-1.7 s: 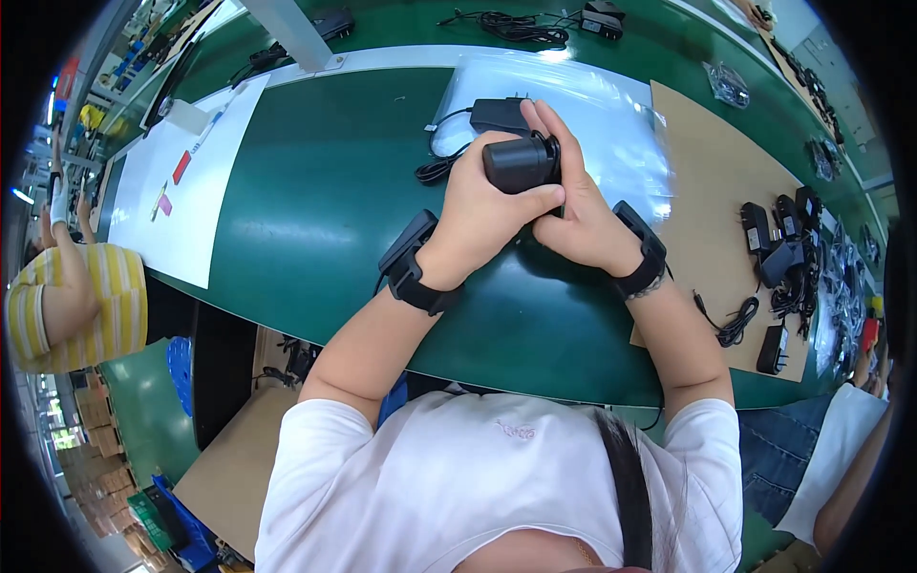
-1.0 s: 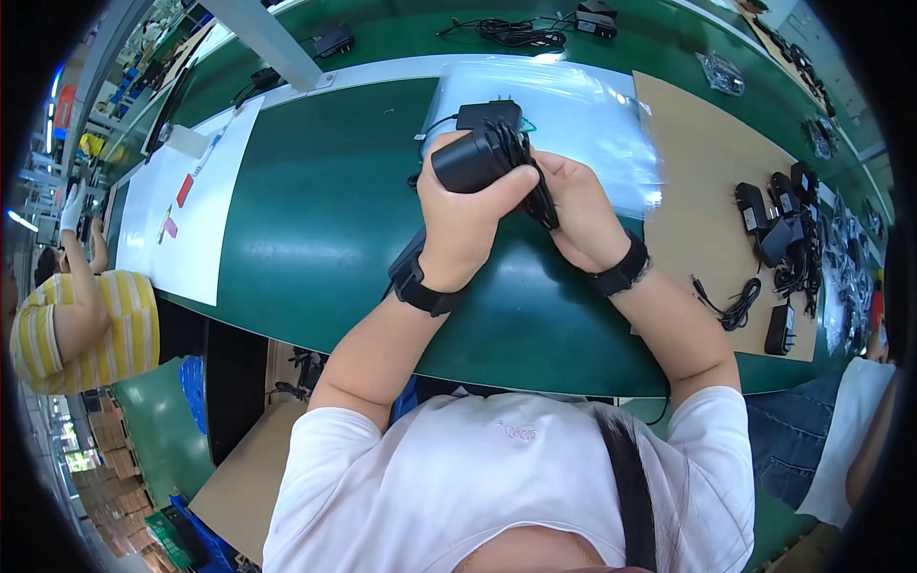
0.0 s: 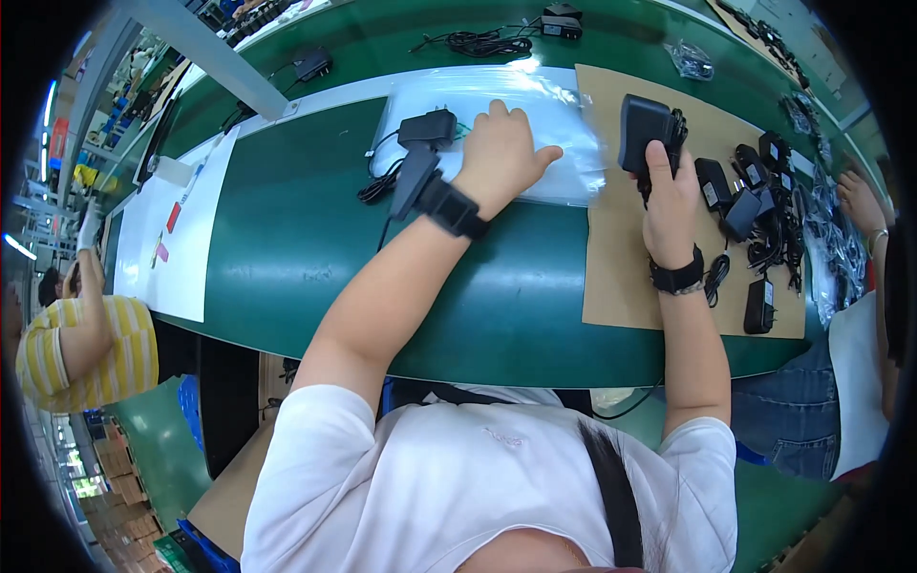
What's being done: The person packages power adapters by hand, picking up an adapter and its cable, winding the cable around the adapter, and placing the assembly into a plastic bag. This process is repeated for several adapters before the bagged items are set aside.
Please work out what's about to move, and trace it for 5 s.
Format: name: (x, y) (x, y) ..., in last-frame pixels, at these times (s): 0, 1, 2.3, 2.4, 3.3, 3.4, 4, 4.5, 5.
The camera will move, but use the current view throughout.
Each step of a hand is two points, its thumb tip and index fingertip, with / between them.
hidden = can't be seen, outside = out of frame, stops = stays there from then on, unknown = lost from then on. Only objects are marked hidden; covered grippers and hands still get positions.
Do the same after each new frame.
black power adapter with cable: (649, 136) (603, 118) (527, 85) (524, 84) (467, 131) (481, 137) (448, 147) (413, 141) (417, 139)
clear plastic bag: (537, 136) (524, 191) (495, 75) (491, 77) (497, 136) (498, 141) (471, 155) (446, 142) (454, 135)
left hand: (551, 151)/(523, 123) (549, 172)/(508, 163) (548, 139)/(527, 142) (550, 144)/(529, 145) (453, 77)/(437, 61) (446, 93)/(470, 99) (468, 164)/(475, 136) (440, 156)/(435, 132) (435, 149)/(429, 126)
right hand: (655, 135)/(645, 129) (632, 120)/(596, 116) (547, 95)/(522, 88) (548, 89)/(521, 87) (467, 133)/(470, 114) (462, 141)/(468, 118) (471, 149)/(468, 111) (530, 95)/(506, 86) (544, 90)/(560, 54)

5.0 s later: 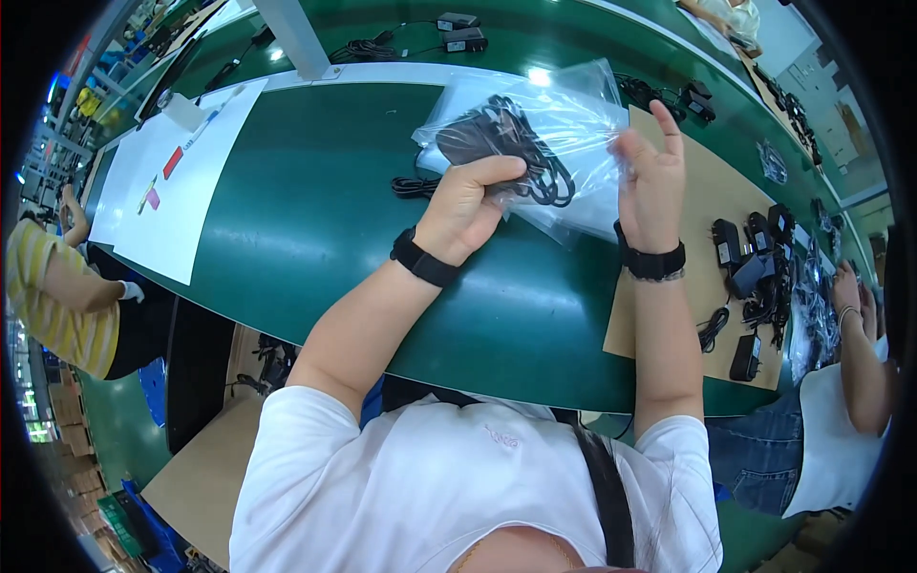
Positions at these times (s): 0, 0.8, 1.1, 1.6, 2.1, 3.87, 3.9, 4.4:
black power adapter with cable: (491, 143) (514, 157) (524, 190) (521, 205) (571, 76) (662, 78) stops
black power adapter with cable: (463, 40) (463, 40) (463, 40) (463, 40) (463, 40) (496, 113) (492, 103) (482, 143)
clear plastic bag: (533, 150) (552, 159) (528, 164) (527, 191) (571, 73) (663, 75) stops
left hand: (515, 160)/(513, 135) (531, 152)/(520, 119) (506, 138)/(503, 165) (509, 143)/(482, 157) (422, 120)/(416, 114) (462, 42)/(471, 27) (438, 28)/(458, 22) (500, 101)/(511, 101)
right hand: (630, 136)/(644, 104) (557, 179)/(543, 156) (561, 155)/(529, 163) (559, 175)/(538, 157) (581, 73)/(569, 59) (586, 272)/(564, 94) (566, 252)/(551, 102) (594, 111)/(575, 126)

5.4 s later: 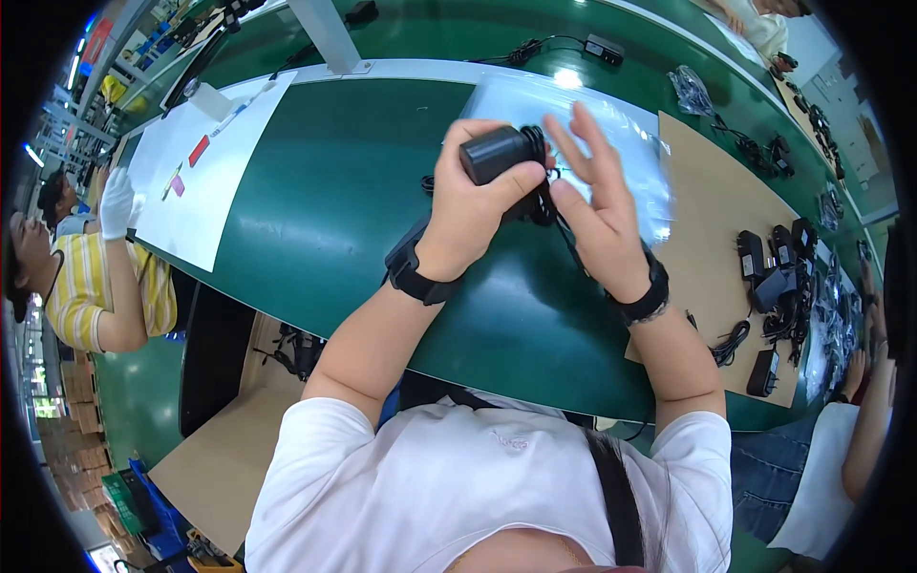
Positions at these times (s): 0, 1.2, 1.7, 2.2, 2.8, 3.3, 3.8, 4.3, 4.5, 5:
black power adapter with cable: (504, 158) (488, 169) (765, 103) (803, 107) (794, 132) (691, 97) (638, 144) (582, 196) (592, 177) (583, 151)
clear plastic bag: hidden hidden (606, 177) (606, 177) (605, 171) (594, 194) (580, 201) (598, 173) (600, 175) (591, 154)
left hand: (535, 166)/(505, 132) (526, 165)/(507, 141) (611, 193)/(586, 163) (608, 174)/(598, 146) (601, 205)/(594, 199) (602, 188)/(575, 193) (574, 160)/(553, 176) (594, 178)/(585, 177) (596, 194)/(592, 192) (636, 230)/(632, 220)
right hand: (567, 182)/(575, 117) (547, 185)/(525, 168) (792, 142)/(759, 139) (848, 171)/(823, 147) (807, 181)/(821, 148) (744, 116)/(717, 121) (640, 162)/(643, 146) (579, 210)/(596, 175) (605, 186)/(604, 195) (613, 171)/(614, 150)

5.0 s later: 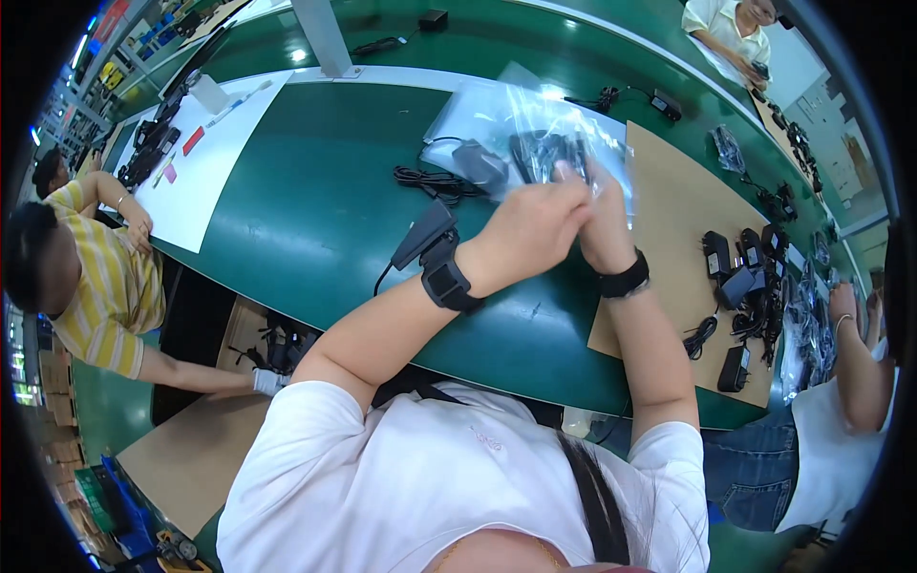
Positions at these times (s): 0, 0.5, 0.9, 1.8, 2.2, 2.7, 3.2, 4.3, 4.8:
black power adapter with cable: (547, 158) (555, 151) (525, 151) (512, 161) (474, 145) (530, 177) (516, 195) (499, 206) (615, 76)
clear plastic bag: (537, 143) (566, 169) (552, 172) (561, 163) (530, 135) (568, 165) (523, 183) (511, 211) (621, 79)
left hand: (587, 217)/(582, 208) (553, 140)/(504, 82) (533, 159)/(530, 151) (534, 180)/(529, 140) (507, 162)/(505, 133) (551, 189)/(526, 144) (504, 154)/(502, 174) (470, 156)/(450, 177) (439, 139)/(429, 142)
right hand: (566, 167)/(569, 149) (569, 163)/(563, 152) (546, 183)/(550, 154) (590, 166)/(618, 123) (615, 169)/(590, 131) (564, 181)/(558, 176) (539, 194)/(527, 185) (525, 154)/(499, 157) (600, 78)/(607, 71)

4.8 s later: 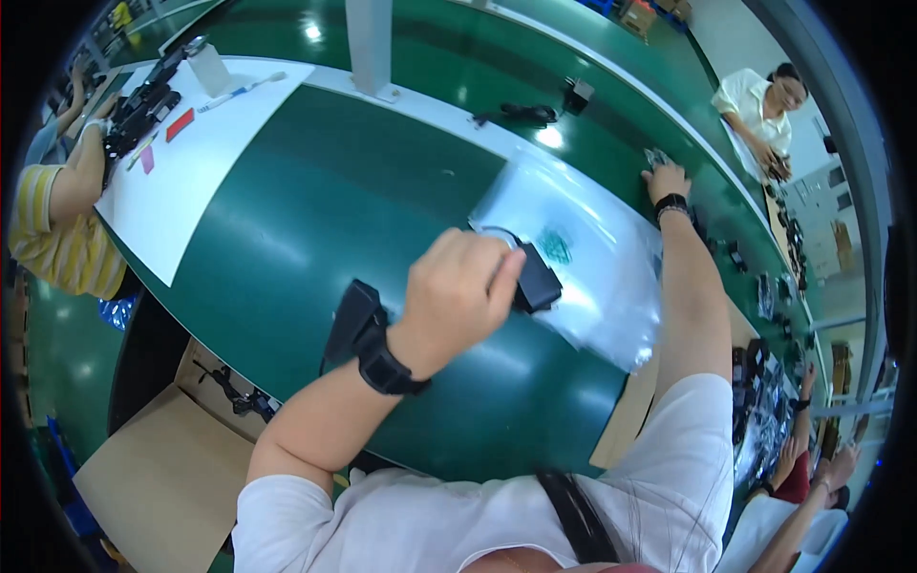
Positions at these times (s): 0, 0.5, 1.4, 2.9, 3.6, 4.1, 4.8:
black power adapter with cable: (659, 162) (690, 199) stops
black power adapter with cable: (576, 96) (563, 119) (515, 74) (619, 394) (599, 387) (596, 385) (593, 411)
clear plastic bag: (658, 159) (680, 185) stops
left hand: (514, 256)/(502, 258) (506, 255)/(493, 255) (498, 221)/(485, 225) (600, 357)/(587, 317) (586, 362)/(580, 333) (582, 386)/(587, 330) (584, 402)/(607, 352)
right hand: (646, 162)/(653, 154) (574, 85)/(567, 79) (581, 56)/(570, 49) (600, 362)/(611, 317) (591, 378)/(601, 334) (586, 368)/(604, 322) (594, 360)/(563, 367)

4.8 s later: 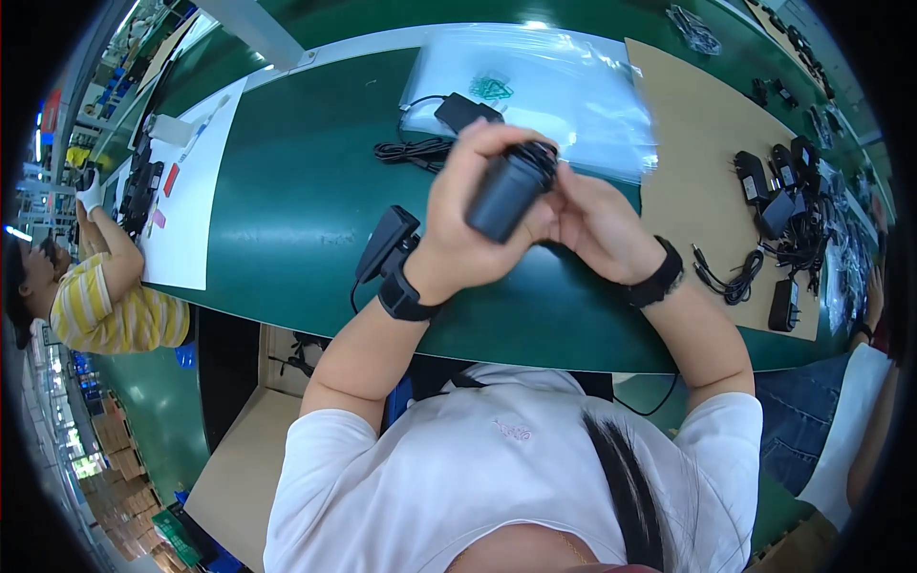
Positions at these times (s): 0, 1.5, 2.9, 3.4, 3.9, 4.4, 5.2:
black power adapter with cable: (512, 191) (627, 100) (629, 93) (587, 112) (560, 63) (524, 119) (522, 126)
clear plastic bag: hidden (562, 126) (571, 126) (593, 87) (590, 77) (556, 143) (543, 147)
left hand: (543, 206)/(522, 132) (584, 112)/(560, 78) (574, 115)/(532, 129) (621, 156)/(596, 151) (645, 198)/(628, 184) (491, 74)/(515, 80) (537, 139)/(539, 112)
right hand: (563, 170)/(534, 191) (636, 117)/(629, 107) (631, 112)/(633, 97) (592, 142)/(588, 132) (564, 94)/(591, 40) (530, 135)/(531, 104) (544, 155)/(541, 106)

